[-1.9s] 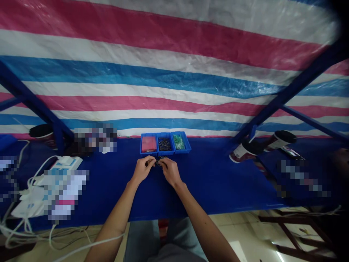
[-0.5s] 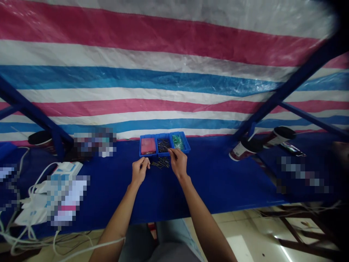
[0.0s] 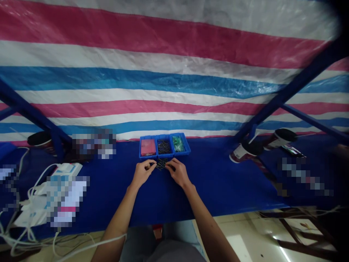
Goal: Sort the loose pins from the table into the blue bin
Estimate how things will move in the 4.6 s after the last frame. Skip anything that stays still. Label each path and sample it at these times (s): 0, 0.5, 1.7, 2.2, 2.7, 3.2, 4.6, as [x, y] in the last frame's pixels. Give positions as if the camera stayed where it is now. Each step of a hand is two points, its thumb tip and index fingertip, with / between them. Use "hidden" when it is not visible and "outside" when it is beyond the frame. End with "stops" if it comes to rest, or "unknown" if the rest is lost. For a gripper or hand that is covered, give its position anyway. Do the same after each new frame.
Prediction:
small bunch of dark pins: [168, 166] [160, 168] [163, 166] [156, 175] [155, 167] [165, 166] [162, 169]
right hand: [166, 167]/[165, 167] [158, 168]/[157, 168] [163, 166]/[162, 164] [155, 177]/[153, 177] [156, 168]/[155, 168] [167, 163]/[165, 164] [159, 168]/[159, 168]

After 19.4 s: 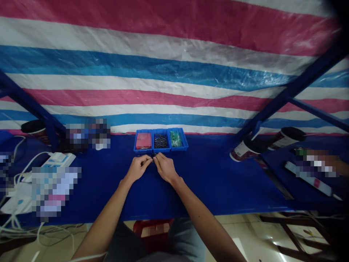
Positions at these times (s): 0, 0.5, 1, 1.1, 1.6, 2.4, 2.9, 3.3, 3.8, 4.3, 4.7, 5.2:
small bunch of dark pins: [155, 159] [156, 158] [165, 146] [164, 143] hidden hidden hidden hidden hidden hidden hidden hidden
right hand: [155, 158]/[155, 163] [156, 158]/[159, 165] [164, 147]/[163, 146] [164, 145]/[163, 143] [157, 163]/[158, 162] [159, 159]/[159, 160] [158, 158]/[157, 160] [156, 159]/[155, 160] stops

